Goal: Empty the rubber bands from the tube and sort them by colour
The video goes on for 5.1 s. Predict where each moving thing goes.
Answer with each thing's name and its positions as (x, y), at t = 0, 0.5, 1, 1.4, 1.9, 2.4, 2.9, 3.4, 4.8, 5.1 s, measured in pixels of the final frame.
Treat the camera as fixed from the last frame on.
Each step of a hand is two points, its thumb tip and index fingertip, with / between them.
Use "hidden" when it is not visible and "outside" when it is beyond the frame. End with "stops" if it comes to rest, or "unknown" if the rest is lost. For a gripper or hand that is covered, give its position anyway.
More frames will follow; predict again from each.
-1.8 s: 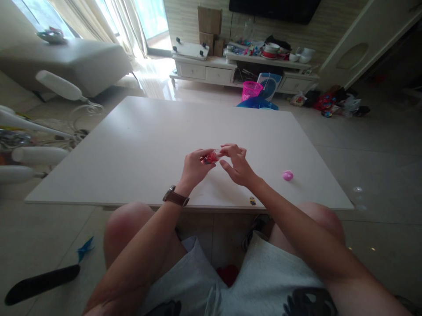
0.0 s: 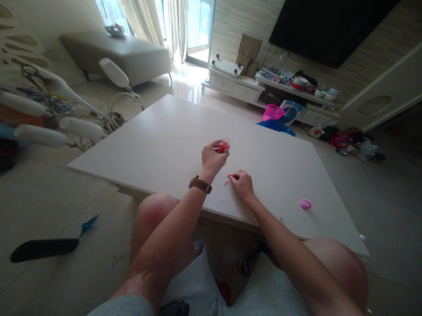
clear tube of coloured rubber bands: (222, 148) (223, 148) (232, 157) (241, 171) (243, 173) (243, 171) (244, 170) (243, 170) (244, 176) (244, 175)
small pinch of red rubber bands: (229, 177) (226, 184) (245, 173) (251, 171) (251, 173) (252, 172) hidden hidden hidden hidden
left hand: (229, 153)/(225, 142) (229, 153)/(227, 141) (230, 163)/(239, 153) (240, 173)/(252, 169) (241, 175)/(252, 171) (243, 176)/(253, 168) (245, 177)/(251, 167) (246, 175)/(251, 166) (247, 178)/(255, 172) (246, 176)/(256, 170)
right hand: (230, 176)/(229, 178) (226, 184)/(224, 185) (246, 172)/(244, 174) (253, 172)/(250, 172) (255, 174)/(252, 174) (257, 173)/(253, 172) (260, 174)/(255, 172) (257, 176)/(252, 170) (250, 180)/(246, 177) (251, 179)/(245, 174)

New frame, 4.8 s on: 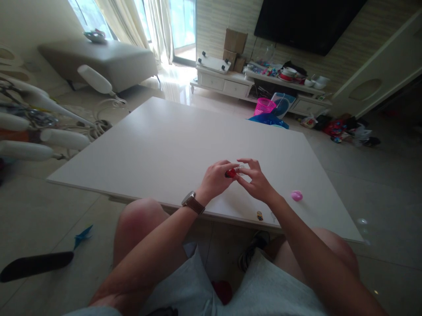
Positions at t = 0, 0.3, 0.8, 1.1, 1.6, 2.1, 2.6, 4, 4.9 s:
clear tube of coloured rubber bands: (229, 173) (229, 172) (230, 173) (230, 172) (230, 172) (233, 175) (235, 183) (236, 184) (238, 178)
pink tube cap: (297, 196) (297, 196) (297, 196) (297, 196) (297, 196) (297, 196) (268, 171) (255, 174) (251, 171)
left hand: (233, 175)/(240, 168) (231, 173)/(241, 166) (231, 173)/(241, 167) (231, 173)/(240, 167) (234, 175)/(239, 165) (237, 171)/(232, 163) (246, 180)/(245, 170) (248, 184)/(246, 175) (245, 186)/(243, 172)
right hand: (235, 177)/(231, 174) (235, 176)/(230, 172) (235, 177)/(229, 173) (234, 176)/(230, 173) (236, 175)/(234, 170) (285, 192)/(284, 182) (266, 176)/(265, 167) (263, 172)/(257, 161) (250, 172)/(250, 168)

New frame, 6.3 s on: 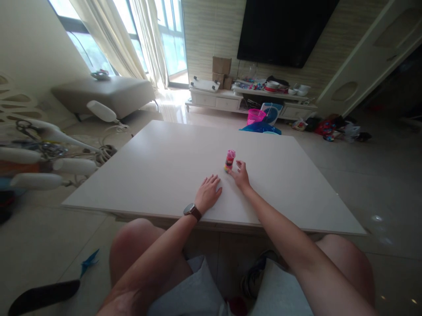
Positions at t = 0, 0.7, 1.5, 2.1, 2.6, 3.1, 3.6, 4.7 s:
clear tube of coloured rubber bands: (229, 163) (229, 163) (229, 163) (229, 163) (228, 163) (206, 166) (210, 171) (213, 179)
pink tube cap: (231, 154) (231, 154) (231, 154) (231, 154) (231, 154) (210, 157) (215, 164) (244, 162)
left hand: (221, 188)/(221, 180) (221, 188)/(223, 181) (223, 188)/(223, 182) (223, 189)/(223, 181) (221, 185)/(223, 183) (211, 169)/(209, 166) (215, 176)/(214, 169) (217, 182)/(211, 184)
right hand: (228, 170)/(235, 162) (234, 183)/(232, 177) (234, 183)/(232, 178) (234, 184)/(231, 179) (227, 156)/(230, 148) (204, 155)/(210, 160) (208, 162)/(215, 165) (243, 166)/(239, 165)

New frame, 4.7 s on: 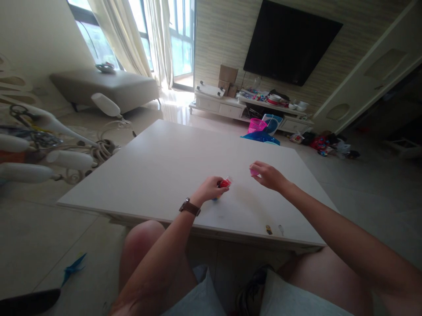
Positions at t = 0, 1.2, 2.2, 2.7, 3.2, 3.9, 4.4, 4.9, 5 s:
clear tube of coloured rubber bands: (222, 186) (202, 157) (198, 160) (196, 156) (198, 157) (196, 158) (192, 156) (195, 157) (197, 157)
pink tube cap: (255, 171) (274, 180) stops
left hand: (227, 189)/(221, 191) (200, 164)/(200, 160) (203, 162)/(201, 157) (200, 157)/(197, 156) (202, 158)/(199, 156) (202, 159)/(198, 156) (199, 158)/(196, 156) (202, 160)/(199, 157) (202, 160)/(199, 157)
right hand: (253, 175)/(248, 174) (199, 160)/(204, 155) (200, 164)/(205, 154) (196, 168)/(207, 151) (197, 170)/(200, 155) unknown

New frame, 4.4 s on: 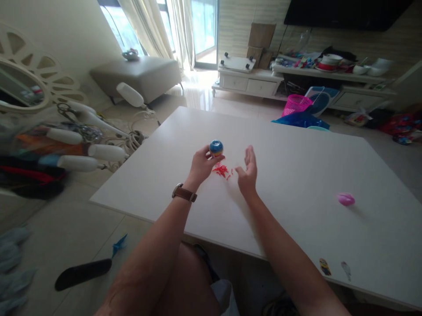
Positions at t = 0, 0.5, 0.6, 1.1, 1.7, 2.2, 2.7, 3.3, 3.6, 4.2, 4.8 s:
clear tube of coloured rubber bands: (216, 152) (220, 154) (223, 154) (222, 155) (228, 157) (237, 158) (238, 157) stops
left hand: (226, 157)/(221, 153) (229, 159)/(225, 155) (229, 160)/(225, 155) (232, 161)/(226, 156) (234, 164)/(229, 153) (219, 149)/(222, 152) (225, 158)/(228, 157) (231, 169)/(230, 162) (230, 170)/(231, 163) (227, 176)/(229, 165) (220, 176)/(226, 166)
right hand: (233, 168)/(245, 146) (231, 167)/(245, 146) (225, 170)/(235, 147) (229, 165)/(240, 146) (224, 165)/(229, 158) (225, 164)/(233, 162) (228, 162)/(233, 160) stops

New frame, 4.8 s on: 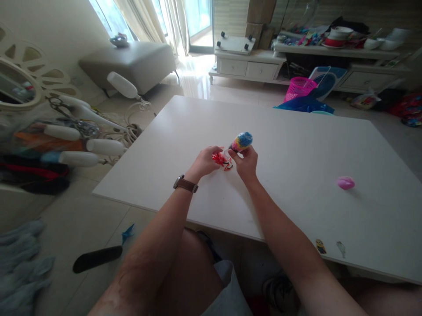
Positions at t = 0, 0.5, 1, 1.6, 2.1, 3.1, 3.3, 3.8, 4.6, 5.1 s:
clear tube of coloured rubber bands: (239, 145) (233, 143) (221, 141) (217, 139) (207, 136) (210, 138) stops
left hand: (219, 165)/(225, 155) (228, 155)/(228, 149) (226, 153)/(223, 147) (226, 150)/(223, 146) (220, 145)/(216, 138) (219, 142)/(213, 140) (216, 140)/(208, 138) (217, 140)/(209, 138) (215, 138)/(207, 136) (220, 141)/(213, 139)
right hand: (227, 150)/(232, 148) (224, 152)/(231, 146) (236, 147)/(235, 142) (231, 151)/(241, 128) (234, 149)/(234, 135) (221, 161)/(217, 146) (221, 160)/(218, 149) (219, 161)/(217, 147) (220, 158)/(220, 149) (214, 165)/(216, 143)

